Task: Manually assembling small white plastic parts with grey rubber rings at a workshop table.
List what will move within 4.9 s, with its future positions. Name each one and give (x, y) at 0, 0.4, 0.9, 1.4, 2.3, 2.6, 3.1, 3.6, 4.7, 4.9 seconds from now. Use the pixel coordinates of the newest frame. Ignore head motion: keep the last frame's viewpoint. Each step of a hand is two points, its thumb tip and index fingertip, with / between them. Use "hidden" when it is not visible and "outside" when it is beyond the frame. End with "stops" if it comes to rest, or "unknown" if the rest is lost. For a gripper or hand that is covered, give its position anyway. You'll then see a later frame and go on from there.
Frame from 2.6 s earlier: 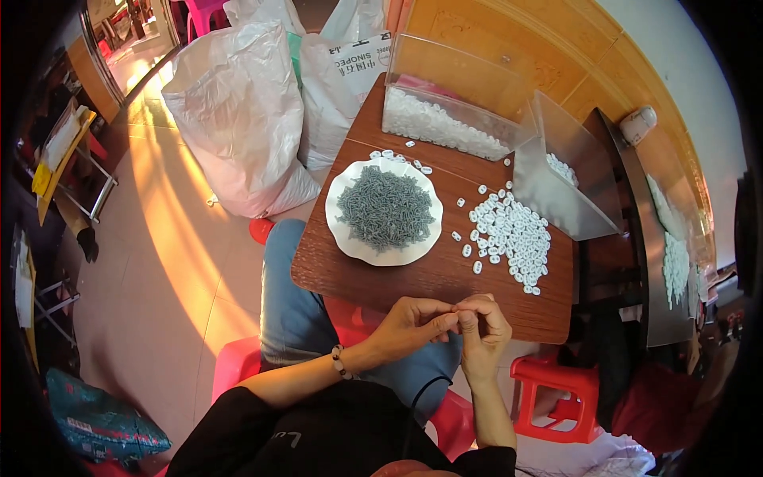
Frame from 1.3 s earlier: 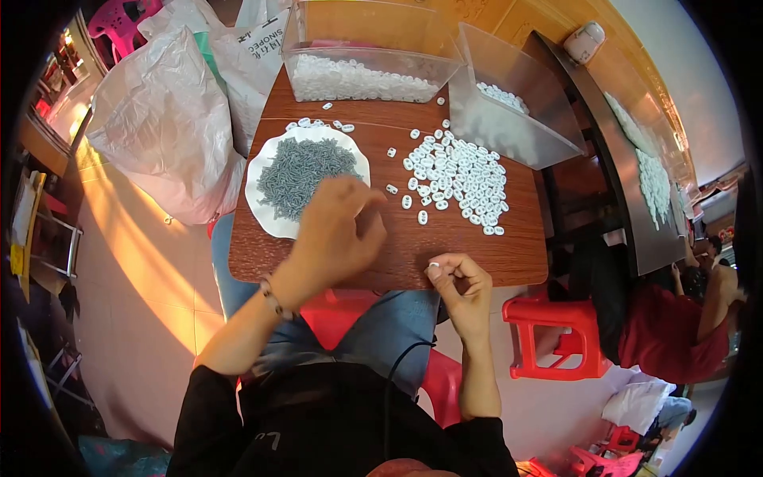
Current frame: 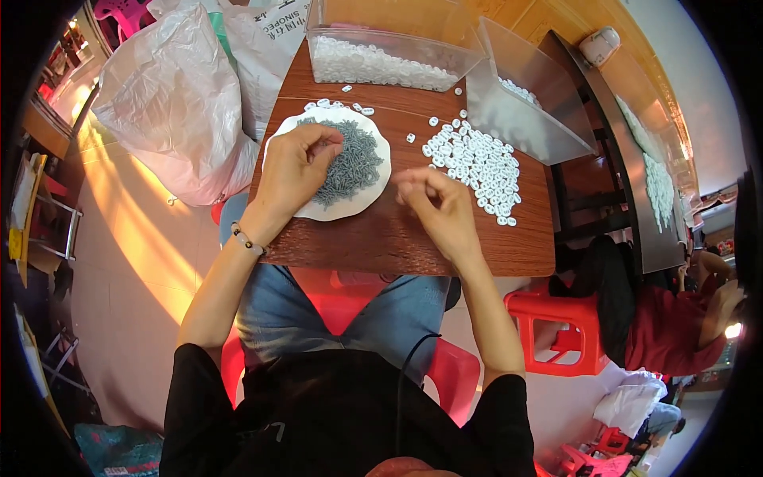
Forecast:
white plastic inner frame piece: hidden hidden hidden hidden hidden hidden hidden (376, 171) (419, 233) (418, 234)
left hand: (333, 152)/(335, 143) (341, 162)/(348, 145) (337, 159)/(347, 140) (343, 153)/(344, 168) (333, 145)/(334, 171) (341, 148)/(343, 151) (327, 143)/(332, 161) (354, 168)/(357, 181) (405, 233)/(400, 246) (406, 233)/(403, 245)
right hand: (404, 187)/(399, 185) (352, 156)/(355, 160) (353, 152)/(352, 159) (354, 155)/(361, 159) (347, 148)/(346, 154) (353, 144)/(349, 153) (355, 153)/(357, 149) (378, 176)/(377, 169) (426, 232)/(423, 244) (425, 232)/(423, 244)

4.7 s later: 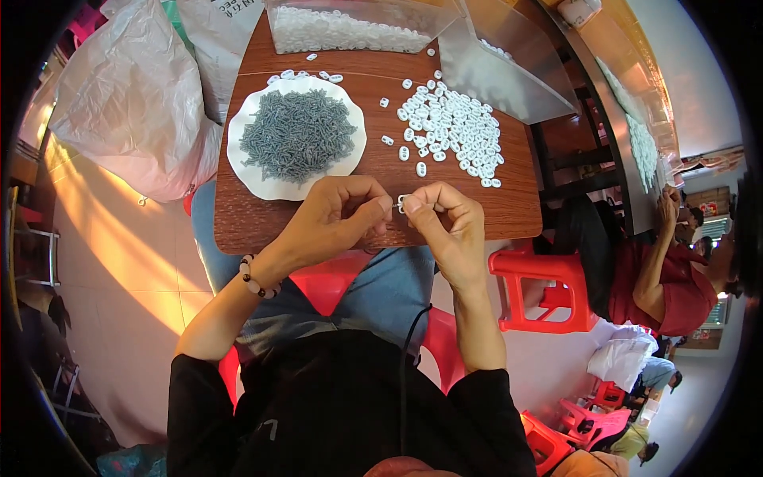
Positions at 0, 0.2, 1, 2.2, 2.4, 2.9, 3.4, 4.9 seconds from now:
white plastic inner frame piece: (403, 204) (402, 204) (399, 207) (397, 209) (403, 204) (419, 200) (411, 205) (451, 186)
white oval plastic shell: (421, 169) (421, 169) (421, 169) (421, 169) (421, 169) (421, 169) (421, 169) (405, 181)
small grey pin: (395, 205) (394, 205) (393, 207) (395, 204) (395, 203) (408, 198) hidden (441, 185)
left hand: (388, 205)/(384, 219) (389, 205)/(387, 218) (388, 207)/(386, 221) (388, 208)/(385, 223) (390, 200)/(388, 223) (392, 191)/(397, 199) (397, 202)/(397, 211) (408, 192)/(407, 174)
right hand: (411, 202)/(409, 215) (409, 202)/(408, 215) (407, 205)/(406, 215) (404, 207)/(403, 218) (408, 203)/(407, 215) (426, 199)/(423, 210) (417, 203)/(414, 212) (459, 187)/(451, 193)

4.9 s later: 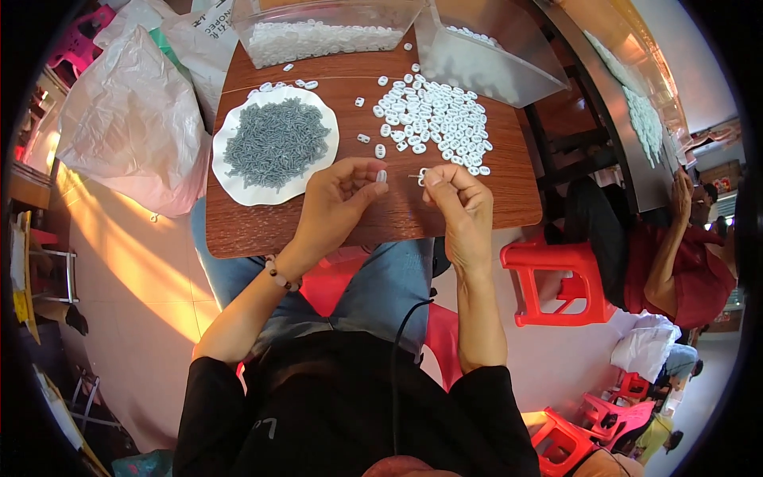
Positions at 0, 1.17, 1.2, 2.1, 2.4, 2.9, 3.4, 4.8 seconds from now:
white plastic inner frame piece: (423, 176) (396, 194) (396, 194) (402, 197) (399, 198) (395, 197) (394, 217) (391, 202)
white oval plastic shell: (381, 176) (385, 199) (384, 199) (380, 196) (381, 196) (384, 197) (386, 213) (386, 196)
small grey pin: (412, 176) hidden hidden (391, 197) (389, 198) hidden hidden hidden
left hand: (385, 188)/(383, 170) (376, 200)/(392, 196) (374, 198)/(391, 194) (369, 194)/(386, 194) (368, 193)/(384, 195) (372, 196)/(385, 195) (377, 208)/(387, 210) (368, 195)/(381, 201)
right hand: (431, 176)/(424, 184) (408, 190)/(400, 202) (408, 190)/(400, 202) (408, 195)/(409, 202) (406, 196)/(406, 203) (403, 196)/(404, 202) (395, 213)/(386, 183) (395, 209)/(400, 209)

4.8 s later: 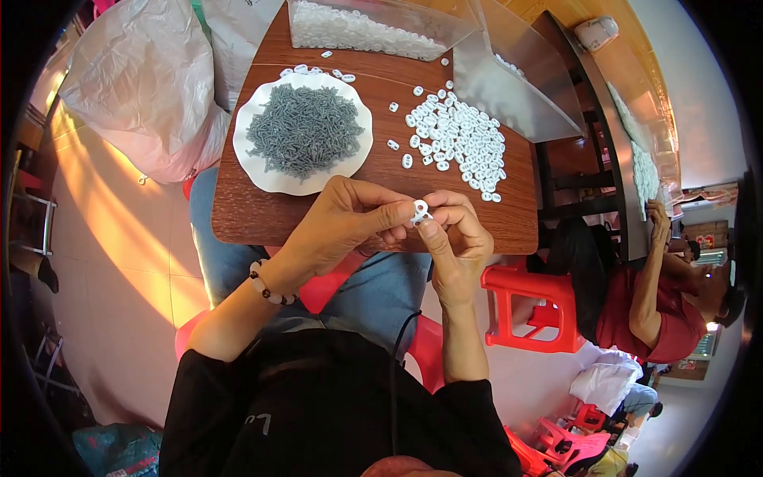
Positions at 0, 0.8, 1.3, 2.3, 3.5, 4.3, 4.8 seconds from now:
white oval plastic shell: (420, 210) (418, 211) (418, 211) (391, 201) (407, 194) (403, 195) (404, 201)
left hand: (407, 207)/(414, 214) (406, 207)/(413, 214) (407, 205)/(413, 214) (375, 210)/(378, 205) (380, 199)/(392, 175) (388, 205)/(398, 182) (396, 213)/(405, 188)
right hand: (424, 223)/(427, 224) (429, 221)/(429, 227) (425, 222)/(426, 222) (409, 203)/(411, 190) (412, 202)/(414, 194) (409, 202)/(415, 196) (411, 204)/(408, 203)

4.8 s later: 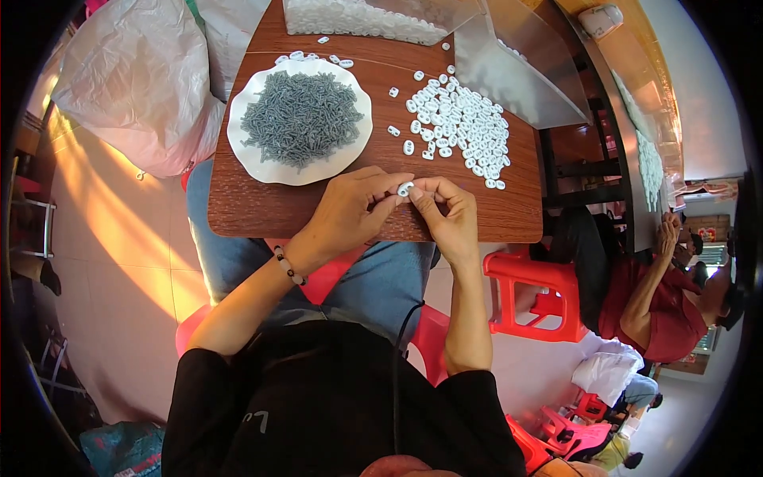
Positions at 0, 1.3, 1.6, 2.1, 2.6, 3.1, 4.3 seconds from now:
left hand: (397, 201)/(407, 175) (398, 191)/(401, 185) (398, 194)/(400, 187) (401, 197)/(408, 189) (400, 197)/(407, 191) (395, 196)/(402, 189) (391, 199)/(397, 180)

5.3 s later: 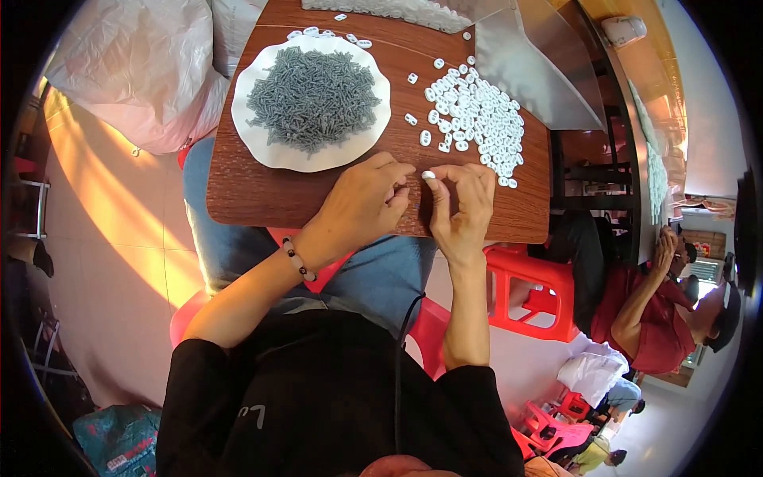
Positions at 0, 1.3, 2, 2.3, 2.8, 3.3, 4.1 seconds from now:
left hand: (403, 192)/(410, 172) (408, 191)/(412, 178) (408, 190)/(413, 180) (405, 192)/(411, 181) (404, 191)/(407, 183) (410, 190)/(408, 181) (404, 174)/(401, 176)

